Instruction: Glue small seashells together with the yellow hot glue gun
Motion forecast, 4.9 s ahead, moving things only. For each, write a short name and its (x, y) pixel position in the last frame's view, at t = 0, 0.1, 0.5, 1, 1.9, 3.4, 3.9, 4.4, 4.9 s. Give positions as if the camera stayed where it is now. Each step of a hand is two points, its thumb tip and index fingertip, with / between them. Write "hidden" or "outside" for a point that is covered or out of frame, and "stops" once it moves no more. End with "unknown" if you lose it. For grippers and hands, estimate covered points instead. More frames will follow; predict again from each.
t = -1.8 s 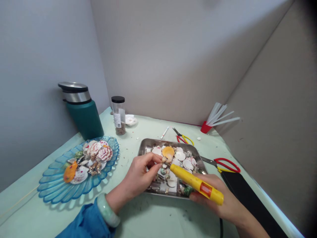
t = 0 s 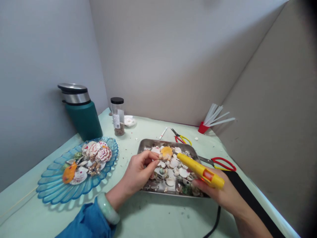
yellow hot glue gun: (200, 171) (197, 165) (180, 171) stops
small seashell cluster: (161, 157) (162, 157) (160, 157) (165, 158) (166, 161) stops
left hand: (159, 160)/(158, 163) (160, 161)/(158, 163) (159, 160)/(157, 162) (161, 161)/(159, 164) (161, 164)/(162, 166) (162, 164)/(162, 168) (162, 165)/(162, 169) (162, 162)/(160, 166) (163, 162)/(159, 165)
right hand: (192, 180)/(195, 182) (192, 173)/(193, 171) (184, 175)/(184, 166) (173, 160)/(168, 158) (174, 163)/(172, 166) (172, 165)/(166, 159) (170, 167)/(167, 167) (170, 167)/(171, 158) (171, 166)/(169, 161)

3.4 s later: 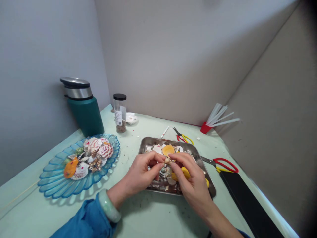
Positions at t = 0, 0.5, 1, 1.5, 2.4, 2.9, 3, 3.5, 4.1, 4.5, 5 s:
left hand: (165, 163)/(164, 166) (164, 163)/(164, 168) (164, 161)/(163, 164) (166, 161)/(162, 164) (165, 162)/(167, 159) (165, 163)/(168, 160) (165, 163)/(168, 160) (165, 163)/(168, 161) (166, 165)/(170, 158) (165, 164)/(169, 160) (166, 166)/(168, 162)
right hand: (174, 164)/(169, 158) (173, 166)/(170, 166) (173, 166)/(174, 157) (173, 165)/(172, 160) stops

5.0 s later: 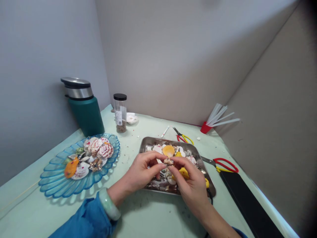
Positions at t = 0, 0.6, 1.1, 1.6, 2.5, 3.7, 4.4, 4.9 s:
right hand: (172, 166)/(170, 160) (172, 168)/(172, 156) (173, 167)/(170, 162) (173, 168)/(171, 166) (173, 166)/(170, 161) (171, 167)/(170, 173) stops

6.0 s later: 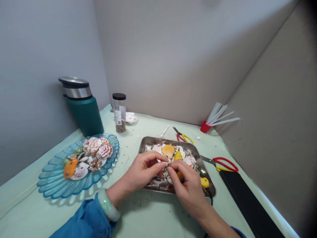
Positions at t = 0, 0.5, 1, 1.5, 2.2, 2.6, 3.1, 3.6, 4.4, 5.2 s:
right hand: (169, 169)/(168, 176) (169, 168)/(169, 176) (173, 166)/(171, 170) (173, 165)/(171, 169) (173, 165)/(172, 170) stops

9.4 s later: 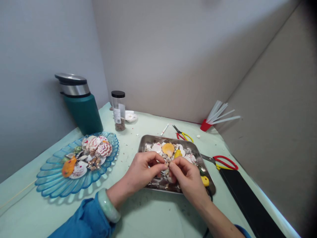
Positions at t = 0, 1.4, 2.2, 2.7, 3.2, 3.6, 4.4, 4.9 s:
left hand: (166, 166)/(165, 167) (166, 167)/(168, 156) (167, 166)/(164, 163) (166, 167)/(164, 165) (165, 167)/(165, 166) (165, 166)/(165, 166) (166, 163)/(163, 162) (167, 162)/(164, 161)
right hand: (169, 162)/(173, 173) (170, 161)/(172, 171) (170, 163)/(173, 173) (170, 163)/(174, 174) (169, 163)/(174, 175) (169, 163)/(174, 175) (170, 162)/(171, 170) (169, 164)/(170, 156)

